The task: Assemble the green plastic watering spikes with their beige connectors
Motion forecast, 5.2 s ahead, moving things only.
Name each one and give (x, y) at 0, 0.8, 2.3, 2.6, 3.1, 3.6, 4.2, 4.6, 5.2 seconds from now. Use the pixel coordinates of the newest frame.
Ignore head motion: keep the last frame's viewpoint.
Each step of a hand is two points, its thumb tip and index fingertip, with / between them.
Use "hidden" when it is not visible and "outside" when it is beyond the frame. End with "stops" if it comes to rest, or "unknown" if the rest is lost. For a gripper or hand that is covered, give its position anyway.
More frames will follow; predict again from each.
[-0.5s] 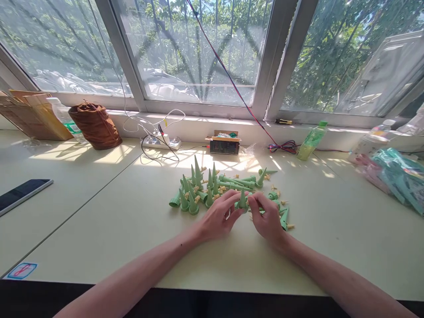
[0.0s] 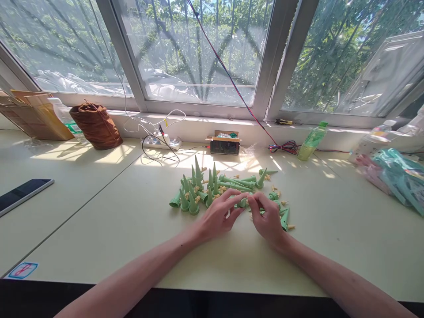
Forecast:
green plastic watering spike: (243, 202) (244, 205) (245, 203) (252, 199) (242, 207) (243, 201) (242, 205) (244, 204) (245, 209)
beige connector valve: hidden hidden (253, 203) (260, 197) (248, 205) stops
left hand: (242, 209)/(251, 196) (237, 205)/(252, 198) (244, 208)/(250, 199) (235, 197)/(238, 211) (239, 200)/(232, 218) (245, 210)/(248, 200) (240, 200)/(238, 225) (243, 200)/(240, 218) (245, 204)/(242, 206)
right hand: (250, 197)/(252, 208) (251, 196)/(256, 210) (254, 199)/(257, 211) (260, 198)/(259, 205) (250, 203)/(252, 210) stops

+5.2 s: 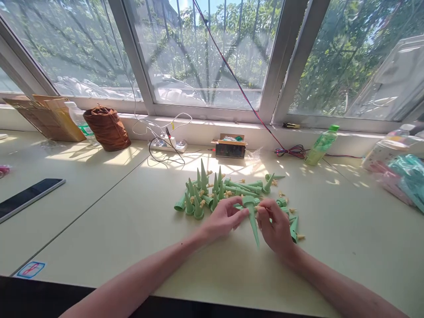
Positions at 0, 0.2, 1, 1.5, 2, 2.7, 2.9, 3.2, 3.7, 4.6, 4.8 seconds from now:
green plastic watering spike: (252, 216) (254, 217) (247, 215) (249, 206) (248, 206) (254, 206) (254, 210) (248, 215) (250, 208) stops
left hand: (252, 210)/(249, 212) (254, 216)/(250, 205) (245, 201)/(237, 228) (254, 220)/(250, 213) (250, 215)/(253, 207) (249, 210)/(248, 203) (245, 204)/(241, 220) (252, 209)/(243, 220) (255, 216)/(249, 212) (253, 213)/(250, 217) (254, 218)/(257, 209)

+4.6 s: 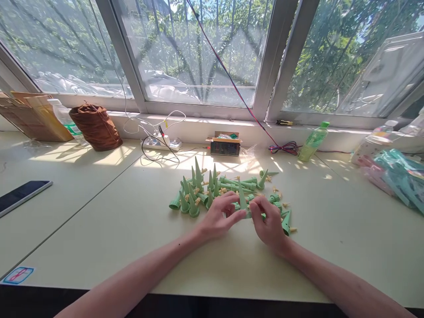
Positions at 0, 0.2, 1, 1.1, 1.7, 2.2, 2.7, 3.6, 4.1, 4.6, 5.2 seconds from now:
green plastic watering spike: (243, 201) (245, 202) (241, 207) (242, 208) (245, 212) (244, 207) (250, 202) (241, 206) (243, 204) (245, 208) (246, 211)
left hand: (247, 209)/(244, 213) (248, 214)/(251, 205) (240, 199)/(238, 220) (241, 201)/(239, 219) (247, 210)/(238, 216) (248, 214)/(247, 201) (241, 203)/(239, 202) (243, 206)/(231, 219) (247, 214)/(236, 217) (245, 214)/(247, 208) (240, 205)/(239, 223)

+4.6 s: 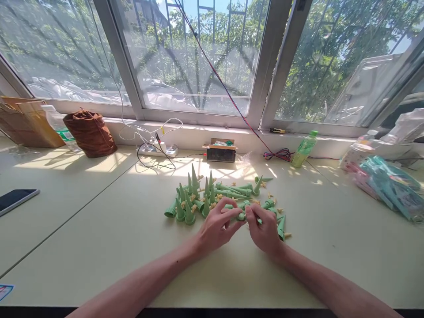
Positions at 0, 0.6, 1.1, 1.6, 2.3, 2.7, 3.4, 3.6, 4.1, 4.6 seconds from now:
green plastic watering spike: (242, 215) (243, 218) (242, 218) (240, 216) (243, 211) (238, 215) (237, 206) (239, 205) (245, 210) (243, 219)
left hand: (242, 221)/(244, 215) (237, 212)/(236, 230) (243, 214)/(241, 222) (243, 222)/(235, 226) (237, 215)/(243, 206) (233, 204)/(228, 230) (241, 214)/(237, 220) (242, 218)/(239, 218) (240, 215)/(244, 205) (240, 209)/(238, 228)
right hand: (247, 207)/(255, 223) (249, 208)/(249, 219) (248, 209)/(247, 217) (248, 208)/(250, 222) (251, 206)/(251, 217) (246, 210)/(245, 219) (244, 210)/(245, 218) (246, 208)/(249, 221) (251, 205)/(253, 219) (249, 210)/(250, 221)

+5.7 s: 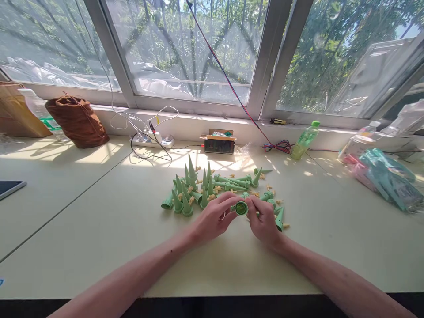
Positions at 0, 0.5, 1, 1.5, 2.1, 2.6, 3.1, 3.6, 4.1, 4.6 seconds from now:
green plastic watering spike: (241, 208) (244, 204) (238, 205) (238, 201) (238, 193) (239, 196) (240, 198) (240, 198) (238, 197) (230, 196)
left hand: (238, 211)/(247, 204) (234, 197)/(231, 210) (238, 204)/(235, 218) (241, 215)/(239, 211) (238, 201)/(245, 199) (239, 201)/(237, 216) (240, 203)/(234, 217) (241, 203)/(235, 217) (240, 200)/(238, 212) (239, 202)/(231, 204)
right hand: (247, 200)/(250, 215) (252, 199)/(251, 211) (245, 201)/(247, 215) (245, 199)/(252, 216) (239, 204)/(247, 215) (237, 207)/(249, 219) (235, 209)/(249, 219) (233, 208)/(248, 219) (233, 208)/(249, 220) (250, 199)/(255, 216)

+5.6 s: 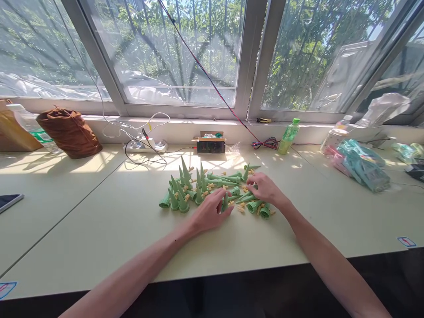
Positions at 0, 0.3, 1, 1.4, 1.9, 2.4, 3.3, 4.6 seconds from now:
green plastic watering spike: (225, 201) (225, 202) (226, 201) (221, 194) (218, 192) (216, 191) (219, 194) (219, 195)
beige connector valve: (232, 204) (230, 205) (231, 205) (228, 197) (225, 191) (224, 190) (226, 194) (226, 197)
small beige screw piece: hidden (249, 183) (238, 186) (237, 188) (232, 189) (229, 188) (229, 191) (228, 193)
left hand: (232, 206)/(230, 200) (230, 207)/(231, 201) (231, 205)/(233, 200) (228, 195)/(226, 192) (224, 188)/(222, 189) (222, 185)/(221, 186) (226, 189)/(225, 191) (225, 190)/(224, 191)
right hand: (247, 186)/(248, 188) (248, 182)/(247, 187) (239, 183)/(242, 189) (238, 184)/(239, 187) (235, 189)/(231, 192) (235, 190)/(227, 191) (231, 195)/(226, 192) (231, 196)/(227, 197)

